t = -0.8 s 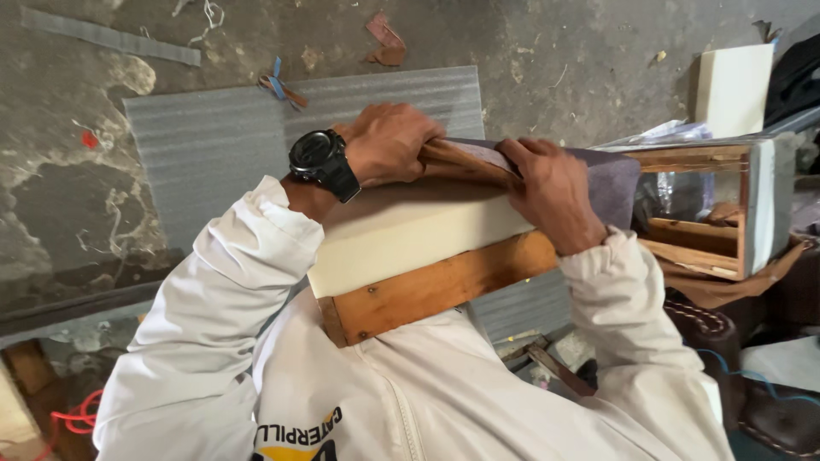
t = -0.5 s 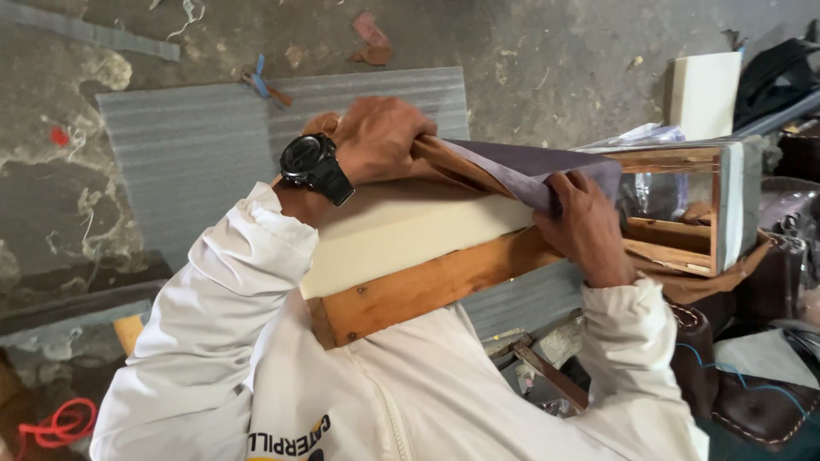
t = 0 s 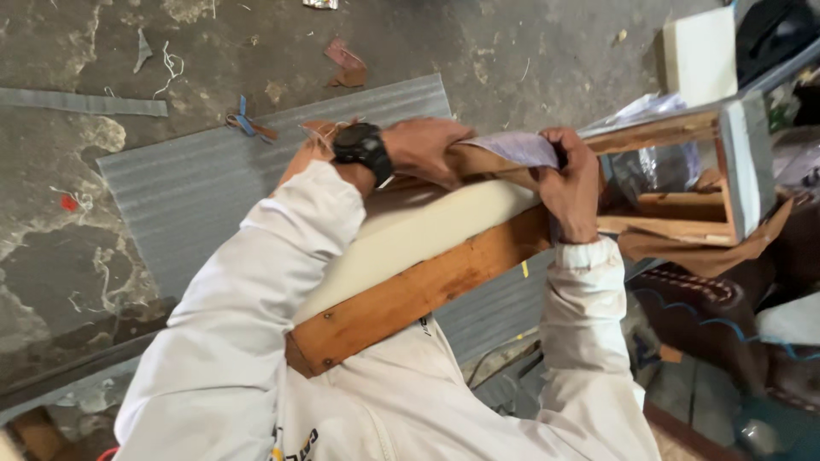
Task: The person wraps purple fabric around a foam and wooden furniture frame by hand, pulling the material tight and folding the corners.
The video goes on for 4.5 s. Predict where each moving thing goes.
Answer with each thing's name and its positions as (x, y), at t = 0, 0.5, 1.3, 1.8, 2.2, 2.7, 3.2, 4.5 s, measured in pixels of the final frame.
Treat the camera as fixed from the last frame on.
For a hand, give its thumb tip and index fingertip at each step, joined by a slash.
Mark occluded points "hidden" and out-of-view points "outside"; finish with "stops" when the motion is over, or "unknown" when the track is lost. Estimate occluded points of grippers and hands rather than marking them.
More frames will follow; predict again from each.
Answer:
purple and brown fabric cover: (493, 151) (496, 144) (480, 165) (481, 155) (458, 144) (436, 138) (437, 132) (442, 144)
foam-padded wooden furniture frame: (416, 262) (418, 260) (401, 269) (410, 261) (414, 257) (405, 239) (408, 229) (403, 236)
left hand: (450, 175)/(461, 143) (479, 169)/(473, 149) (452, 194)/(467, 185) (457, 185)/(473, 165) (467, 180)/(488, 162) (466, 179)/(471, 171) (478, 167)/(486, 158) (481, 198)/(482, 187)
right hand: (540, 158)/(540, 148) (522, 152)/(523, 138) (496, 215)/(497, 198) (511, 216)/(527, 189) (511, 207)/(525, 181) (499, 212)/(518, 190) (491, 213)/(517, 191) (495, 208)/(499, 195)

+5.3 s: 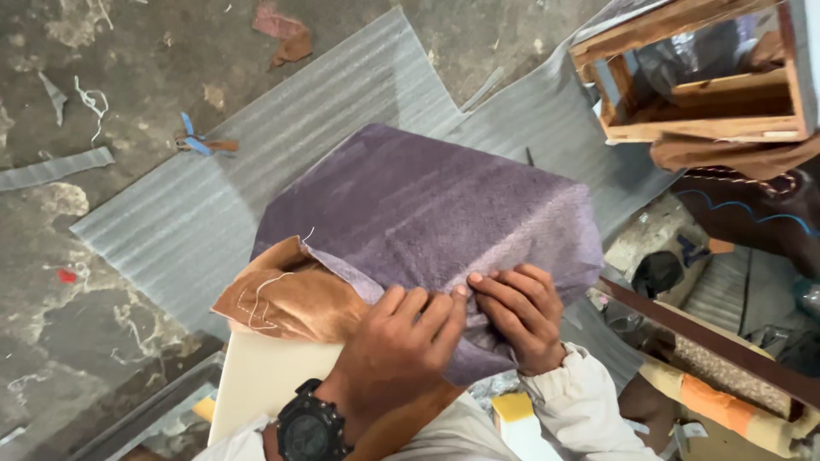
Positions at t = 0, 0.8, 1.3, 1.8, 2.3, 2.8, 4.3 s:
purple and brown fabric cover: (416, 230) (410, 225) (387, 230) (493, 210) (469, 240) (459, 237) (489, 225)
foam-padded wooden furniture frame: (359, 403) (388, 402) (381, 407) (381, 349) (404, 377) (429, 384) (453, 377)
left hand: (446, 330)/(455, 292) (441, 279)/(452, 262) (466, 284)/(451, 248) (475, 237)/(465, 203) (453, 248)/(464, 231) (472, 283)/(492, 249) (485, 257)/(505, 224)
right hand: (480, 303)/(481, 293) (503, 289)/(493, 257) (468, 320)/(484, 267) (505, 251)/(527, 235) (504, 275)/(515, 245) (515, 283)/(517, 267) (528, 281)/(529, 249)

